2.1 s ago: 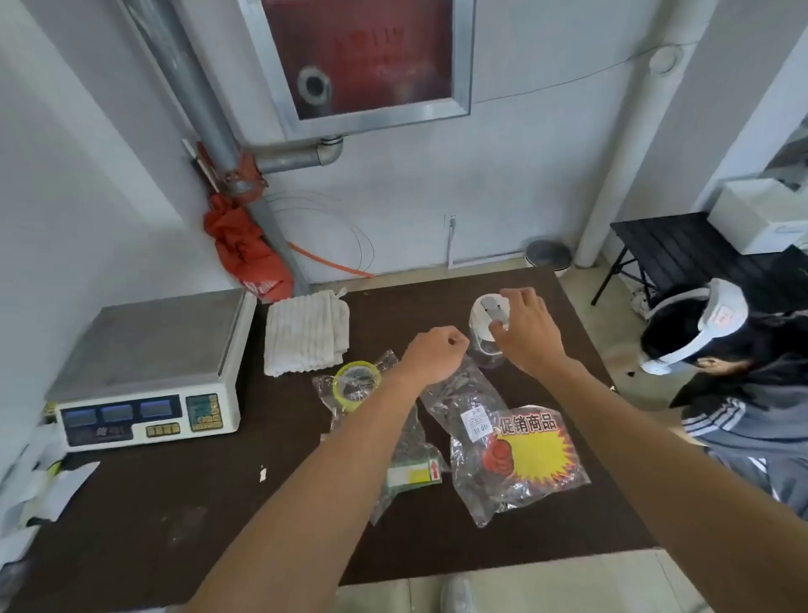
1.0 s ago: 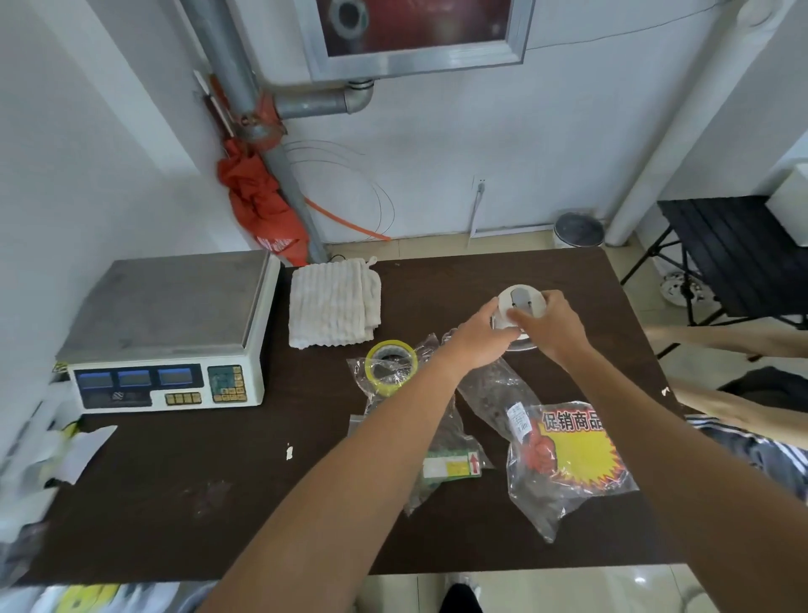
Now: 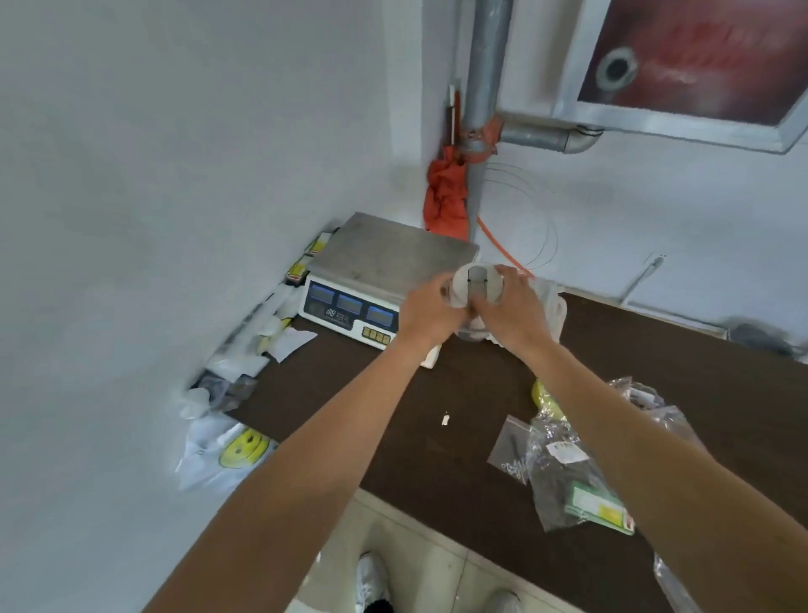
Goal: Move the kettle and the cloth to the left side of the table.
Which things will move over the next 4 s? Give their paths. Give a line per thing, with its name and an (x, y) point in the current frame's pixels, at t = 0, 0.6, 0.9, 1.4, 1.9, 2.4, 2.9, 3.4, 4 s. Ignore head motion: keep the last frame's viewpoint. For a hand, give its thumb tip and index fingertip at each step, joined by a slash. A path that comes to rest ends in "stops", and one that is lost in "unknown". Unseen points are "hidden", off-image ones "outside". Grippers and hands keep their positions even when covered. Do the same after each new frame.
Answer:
clear kettle with white lid: (476, 294) (381, 354) (372, 356) stops
white ribbed cloth: (550, 307) (550, 307) (550, 307) (550, 307) (550, 307) (550, 307) (525, 309) (519, 312) (526, 311)
left hand: (482, 310)/(464, 281) (384, 360)/(364, 334) (372, 363)/(356, 338) (371, 367)/(358, 335) (397, 332)/(380, 298) (491, 317)/(477, 292) (509, 327)/(489, 316) (491, 315)/(475, 314) (505, 317)/(502, 318)
right hand: (474, 285)/(491, 271) (381, 350)/(394, 334) (367, 356)/(385, 335) (369, 357)/(388, 333) (397, 349)/(417, 323) (520, 311)/(535, 295) (560, 333)/(569, 331) (544, 334)/(555, 343) (548, 339)/(549, 343)

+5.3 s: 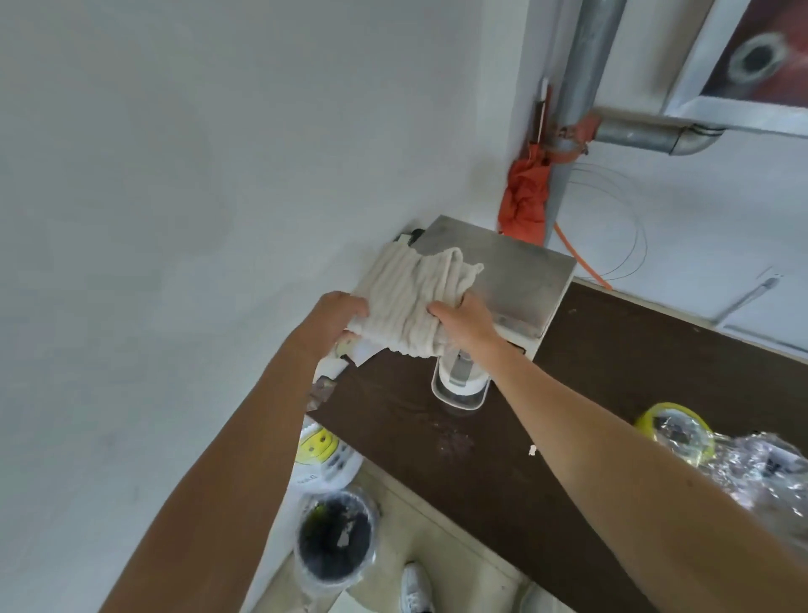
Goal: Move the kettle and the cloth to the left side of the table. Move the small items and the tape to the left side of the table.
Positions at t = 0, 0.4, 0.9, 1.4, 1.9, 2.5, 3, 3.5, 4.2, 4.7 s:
white ribbed cloth: (409, 298) (380, 356) (385, 378) (391, 384) stops
small clear container of clips: (783, 465) (783, 465) (783, 465) (783, 465) (783, 465) (783, 465) (783, 465) (783, 465) (773, 454) (768, 406)
left hand: (369, 314)/(363, 308) (341, 377)/(340, 363) (367, 382)/(354, 366) (399, 335)/(389, 323) (489, 304)/(481, 297) (648, 370)/(650, 375) (735, 395)/(745, 395) (778, 454)/(762, 433) (762, 452)/(754, 443) (749, 440)/(741, 438)
right hand: (429, 305)/(443, 299) (378, 381)/(403, 361) (392, 386)/(431, 371) (395, 345)/(424, 321) (477, 324)/(500, 300) (705, 371)/(699, 357) outside (801, 455)/(805, 466) outside (807, 417)/(795, 421)

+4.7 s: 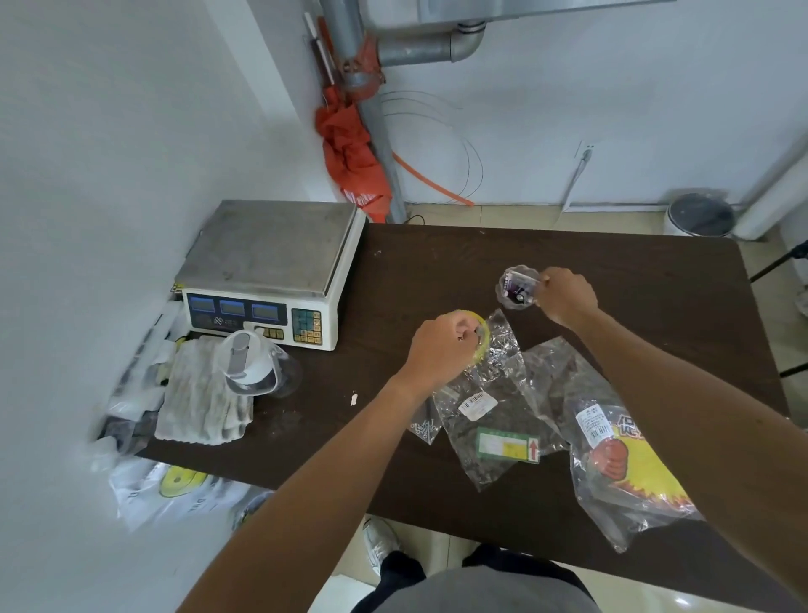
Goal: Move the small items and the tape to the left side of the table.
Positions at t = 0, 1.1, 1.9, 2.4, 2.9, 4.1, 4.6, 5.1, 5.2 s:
small clear container of clips: (519, 287) (342, 359) (266, 451) (266, 444) (262, 432) stops
left hand: (472, 331)/(477, 329) (330, 388)/(337, 386) (250, 481)/(255, 464) (251, 474)/(256, 460) (261, 457)/(267, 451) (404, 336)/(407, 338) (435, 349)/(443, 358) (433, 350)/(444, 352) (430, 351)/(439, 352)
right hand: (543, 286)/(541, 291) (351, 343)/(352, 342) (272, 439)/(272, 433) (272, 447)/(275, 430) (276, 457)/(266, 422) (455, 319)/(468, 294) (465, 330)/(479, 319) (459, 331)/(478, 315) (453, 328)/(472, 313)

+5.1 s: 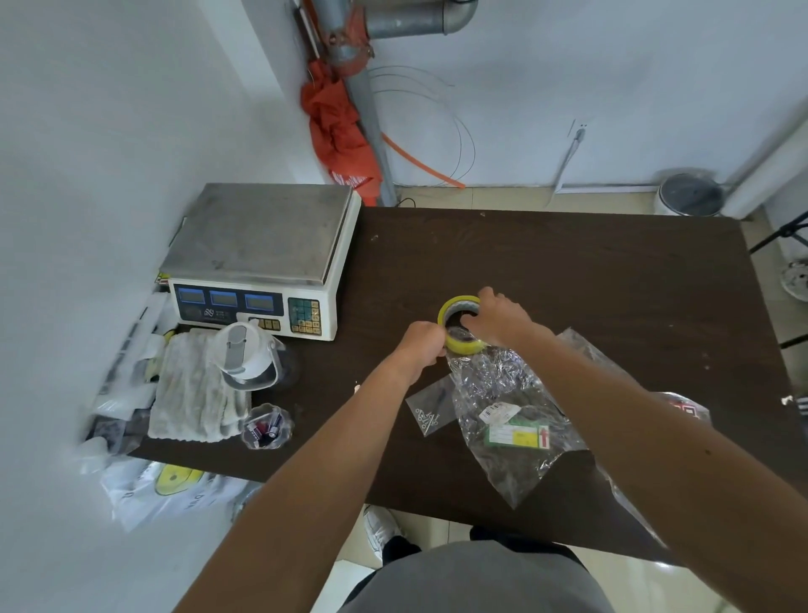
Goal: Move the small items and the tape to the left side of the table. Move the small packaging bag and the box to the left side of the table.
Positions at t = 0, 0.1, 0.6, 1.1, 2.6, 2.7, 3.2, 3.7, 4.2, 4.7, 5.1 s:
yellow tape roll: (463, 324) (460, 322) (408, 326) (352, 366) (328, 378) stops
small zip bag of screws: (432, 406) (432, 406) (432, 406) (432, 406) (436, 394) (439, 394) (450, 401) (437, 419) (377, 437) (329, 438) (320, 430)
left hand: (440, 338)/(450, 339) (437, 339)/(445, 339) (382, 360)/(390, 347) (332, 406)/(345, 387) (428, 433)/(431, 422) (430, 433)/(430, 427) (438, 416)/(431, 388) (413, 423)/(424, 423) (351, 450)/(354, 446) (300, 449)/(304, 443) (306, 451)/(313, 442)
right hand: (466, 317)/(483, 301) (460, 315)/(478, 298) (409, 324)/(420, 300) (351, 368)/(359, 342) (423, 420)/(422, 424) (424, 421)/(432, 429) (441, 422)/(451, 428) (422, 435)/(428, 436) (393, 443)/(402, 419) (334, 486)/(334, 455) (311, 487)/(320, 484)

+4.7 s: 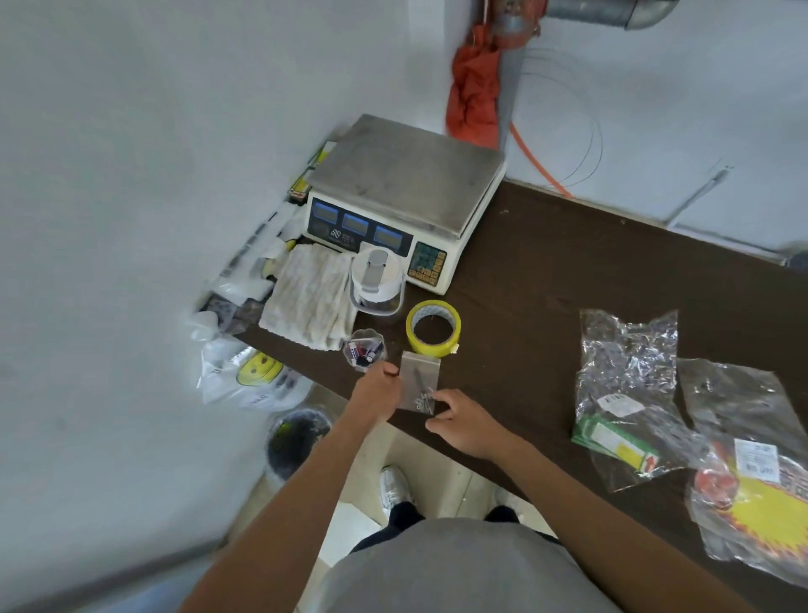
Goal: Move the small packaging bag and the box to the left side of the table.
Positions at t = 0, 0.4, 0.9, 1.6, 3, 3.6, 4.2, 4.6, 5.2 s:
clear plastic bag with barcode label: (752, 455) (752, 455) (752, 455) (752, 455) (767, 455) (771, 457) (730, 318) (614, 333) (608, 347)
left hand: (399, 380)/(399, 377) (408, 384)/(411, 379) (411, 384)/(417, 375) (560, 418)/(558, 417) (585, 377)/(584, 374) (544, 395)/(544, 393) (557, 419)/(563, 419) (526, 420)/(530, 417) (533, 415)/(531, 419)
right hand: (428, 422)/(428, 397) (407, 416)/(412, 417) (413, 396)/(421, 393) (545, 459)/(552, 443) (706, 444)/(761, 425) (725, 441)/(747, 445) (725, 368)/(735, 334) (604, 365)/(601, 339) (577, 382)/(599, 351)

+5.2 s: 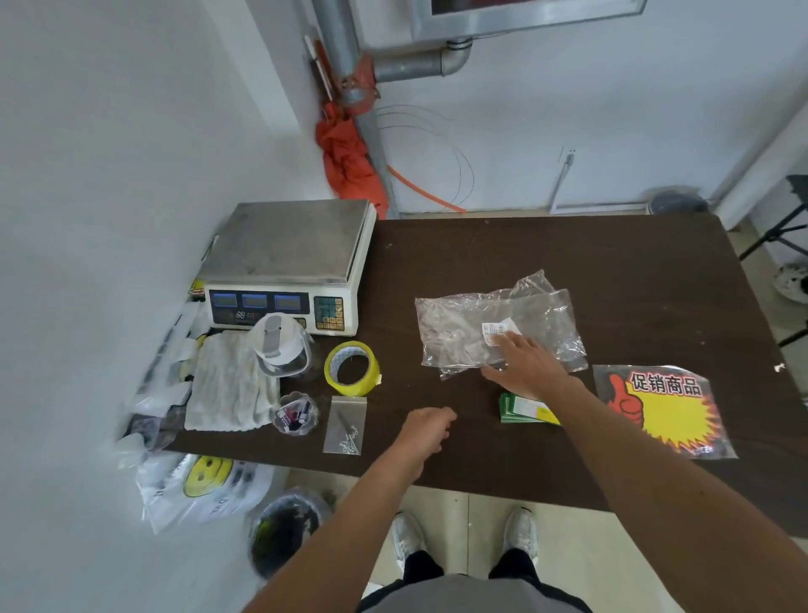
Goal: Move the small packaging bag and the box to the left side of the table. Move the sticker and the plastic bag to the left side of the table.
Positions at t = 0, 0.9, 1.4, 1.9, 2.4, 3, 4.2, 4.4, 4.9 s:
box-like stack of green and yellow labels: (528, 408) (531, 408) (517, 412) (500, 425) (503, 434) (494, 437) (471, 434) (462, 426) (408, 432)
left hand: (454, 413)/(454, 417) (500, 398)/(508, 404) (498, 406)/(492, 405) (494, 438)/(484, 409) (500, 441)/(490, 404) (485, 442)/(481, 420) (457, 444)/(459, 425) (452, 443)/(448, 427) (403, 442)/(402, 439)
right hand: (484, 370)/(495, 336) (549, 400)/(574, 402) (520, 413)/(545, 399) (500, 432)/(522, 417) (496, 445)/(521, 422) (498, 450)/(514, 431) (485, 442)/(484, 423) (477, 435)/(482, 410) (419, 412)/(408, 412)

